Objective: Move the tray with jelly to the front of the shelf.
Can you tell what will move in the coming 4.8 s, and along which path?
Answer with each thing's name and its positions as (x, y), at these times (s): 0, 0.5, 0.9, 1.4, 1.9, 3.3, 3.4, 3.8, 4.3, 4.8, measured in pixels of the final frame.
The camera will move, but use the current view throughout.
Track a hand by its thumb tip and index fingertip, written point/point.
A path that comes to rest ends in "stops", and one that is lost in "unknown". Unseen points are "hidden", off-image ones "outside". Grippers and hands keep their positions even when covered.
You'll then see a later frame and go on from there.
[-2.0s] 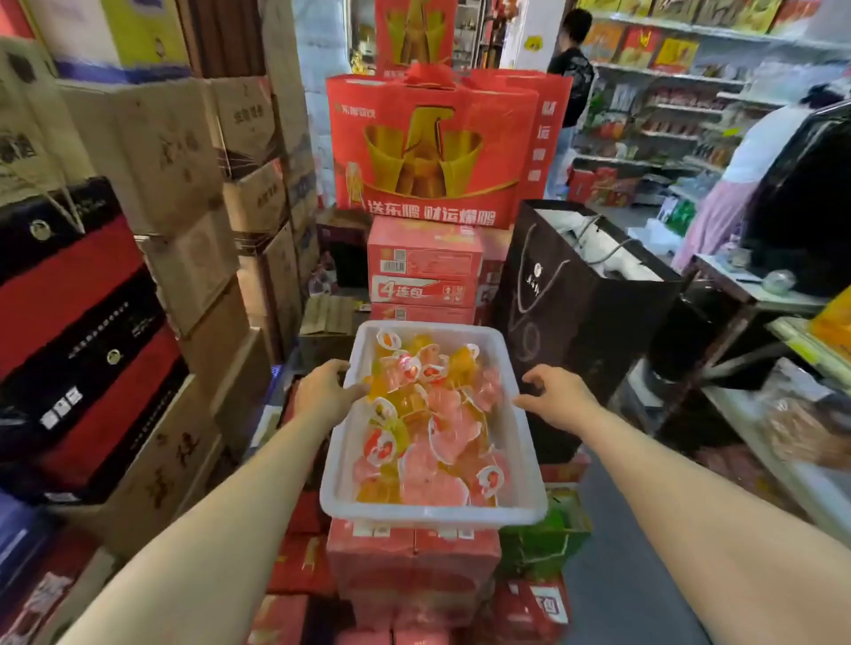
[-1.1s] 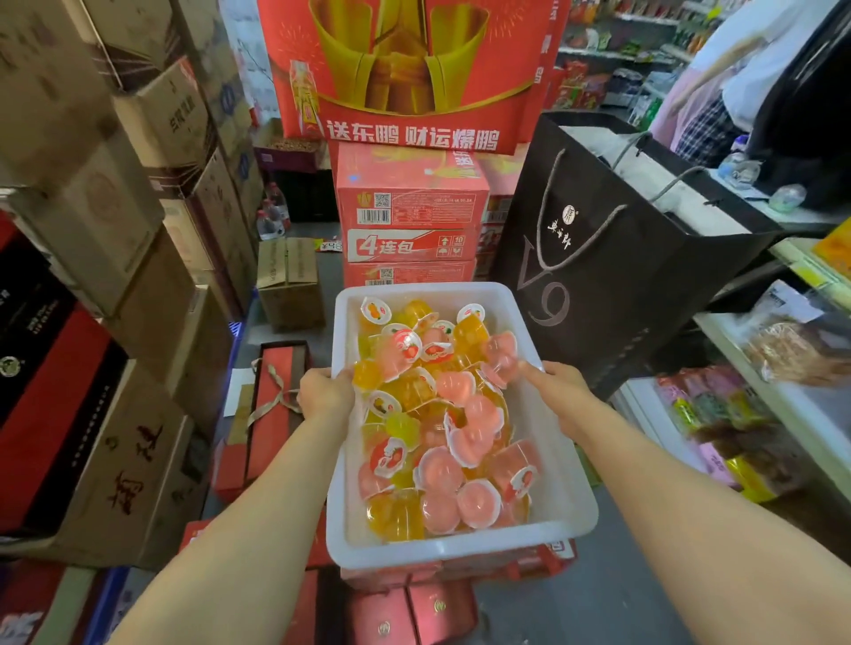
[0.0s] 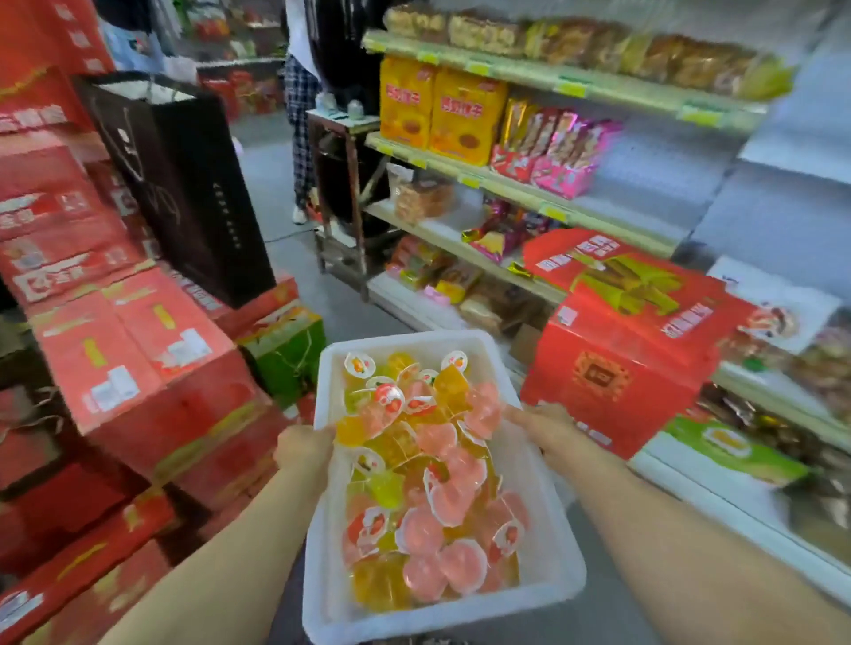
white plastic tray of jelly cups: (432, 472) (687, 638) outside outside outside hidden hidden hidden hidden hidden
left hand: (337, 427)/(328, 442) (607, 499)/(589, 508) (812, 593)/(766, 576) outside outside unknown
right hand: (494, 410)/(510, 427) outside outside outside unknown

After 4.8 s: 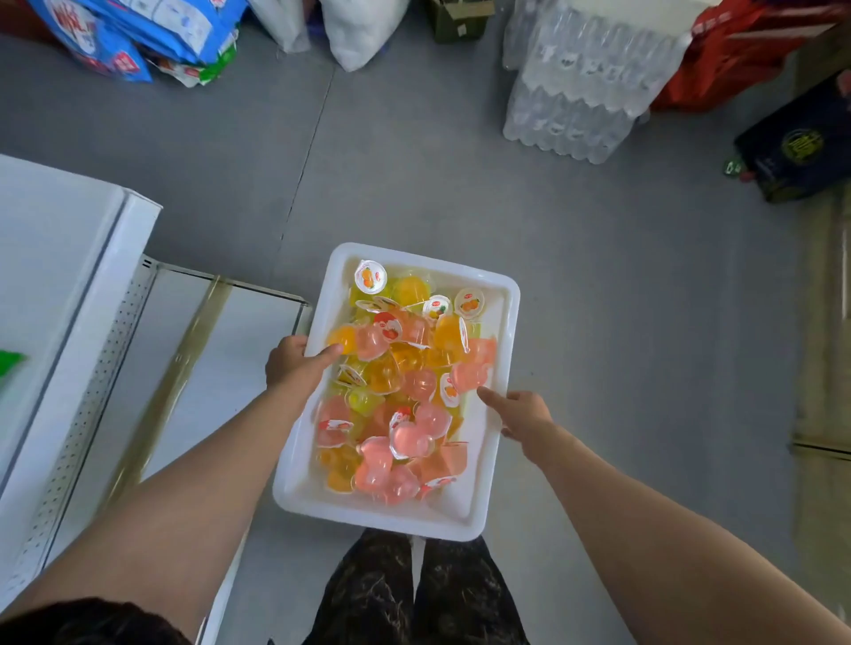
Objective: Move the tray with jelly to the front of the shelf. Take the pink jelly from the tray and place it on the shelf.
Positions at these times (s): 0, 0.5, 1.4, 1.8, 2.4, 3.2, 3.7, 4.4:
pink jelly cup: hidden (374, 453) (380, 448) (388, 449) (379, 440) outside hidden hidden
pink jelly cup: (432, 420) (431, 417) (433, 428) (438, 430) (440, 438) (375, 560) hidden hidden
left hand: (342, 342)/(321, 354) (383, 447)/(361, 441) (398, 439)/(370, 448) (405, 441)/(380, 454) (399, 445)/(382, 432) (228, 636)/(234, 630) unknown
right hand: (476, 390)/(493, 412) (416, 422)/(431, 404) (419, 428)/(440, 420) (426, 433)/(444, 425) (428, 447)/(433, 438) (341, 603)/(364, 552) unknown

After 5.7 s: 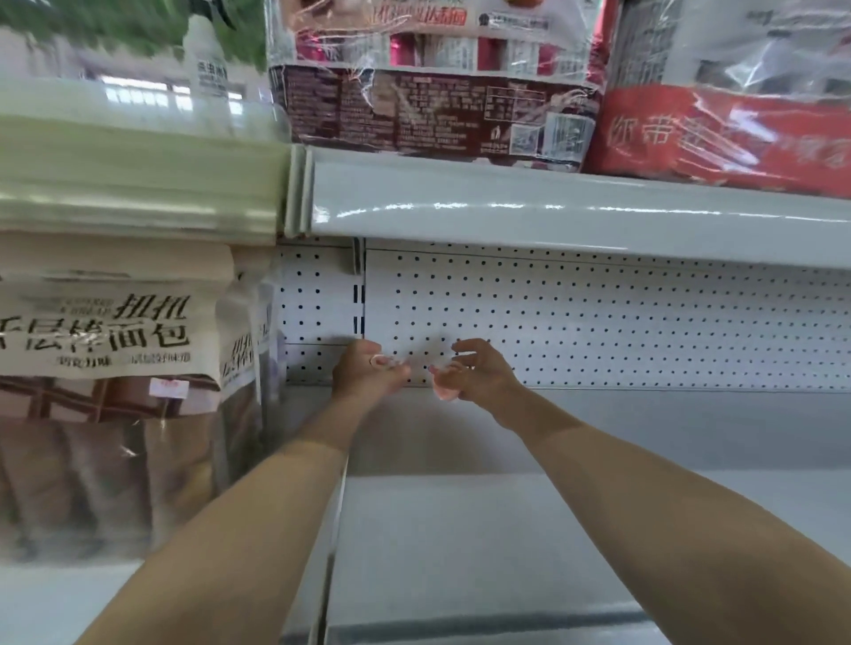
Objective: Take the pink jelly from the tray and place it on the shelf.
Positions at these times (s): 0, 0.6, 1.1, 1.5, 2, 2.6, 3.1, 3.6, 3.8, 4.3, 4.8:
left hand: (413, 368)/(383, 352) (408, 360)/(377, 353) (418, 353)/(379, 331) (596, 358)/(564, 311) outside outside outside outside outside outside outside
right hand: (429, 379)/(451, 356) (424, 368)/(445, 348) (459, 363)/(479, 330) (655, 370)/(654, 319) outside outside outside outside outside outside outside

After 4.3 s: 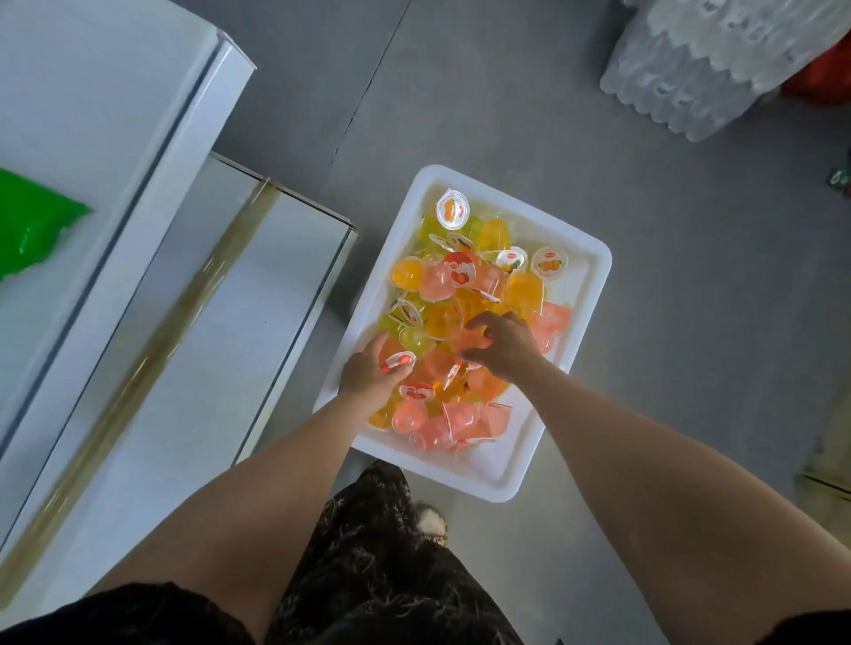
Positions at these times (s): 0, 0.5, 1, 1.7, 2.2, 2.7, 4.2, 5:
pink jelly cup: (398, 359) (406, 365) (395, 425) hidden hidden hidden hidden hidden
pink jelly cup: (471, 340) (479, 336) (505, 449) hidden hidden hidden hidden hidden
left hand: (413, 359)/(387, 327) (420, 357)/(393, 351) (396, 450)/(384, 413) unknown
right hand: (456, 353)/(467, 327) (462, 349)/(485, 318) (478, 434)/(505, 383) unknown

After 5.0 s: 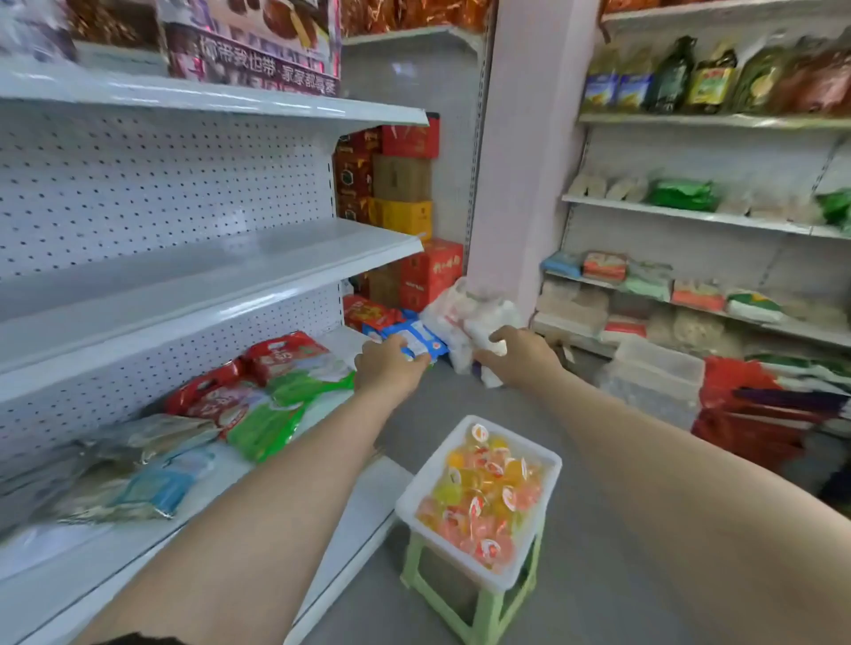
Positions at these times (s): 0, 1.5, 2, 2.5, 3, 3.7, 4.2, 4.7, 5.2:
pink jelly cup: hidden (448, 516) (446, 510) (464, 497) (442, 435) outside outside outside outside
pink jelly cup: hidden (470, 500) (473, 502) (490, 485) (482, 431) outside outside outside outside
left hand: (429, 352)/(407, 345) (453, 508)/(445, 506) (448, 510)/(447, 502) (458, 493)/(454, 498) (436, 439)/(443, 439) outside outside outside outside
right hand: (477, 351)/(492, 339) (467, 503)/(469, 493) (466, 499)/(478, 498) (488, 480)/(499, 489) (468, 436)/(474, 433) outside/(5, 321) outside outside outside

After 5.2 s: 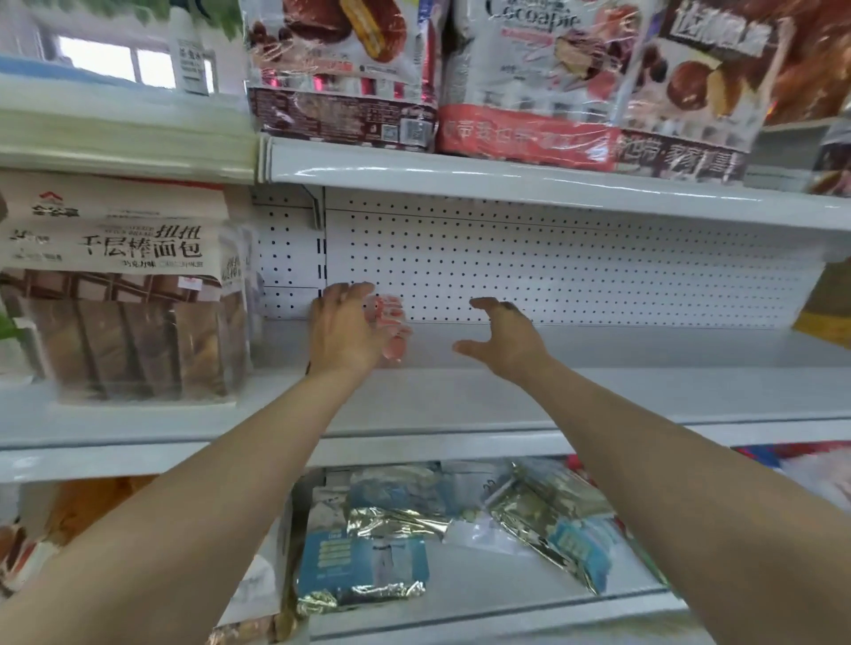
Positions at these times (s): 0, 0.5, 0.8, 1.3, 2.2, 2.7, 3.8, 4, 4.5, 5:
pink jelly cup: hidden hidden hidden hidden hidden outside outside outside (761, 552) (356, 380)
pink jelly cup: hidden hidden hidden hidden hidden outside outside outside outside (444, 385)
left hand: (390, 328)/(370, 289) (793, 389)/(730, 351) outside outside outside outside outside outside (804, 534)/(749, 528) (380, 389)/(351, 349)
right hand: (453, 345)/(474, 303) outside outside outside outside outside outside outside outside (434, 387)/(456, 368)

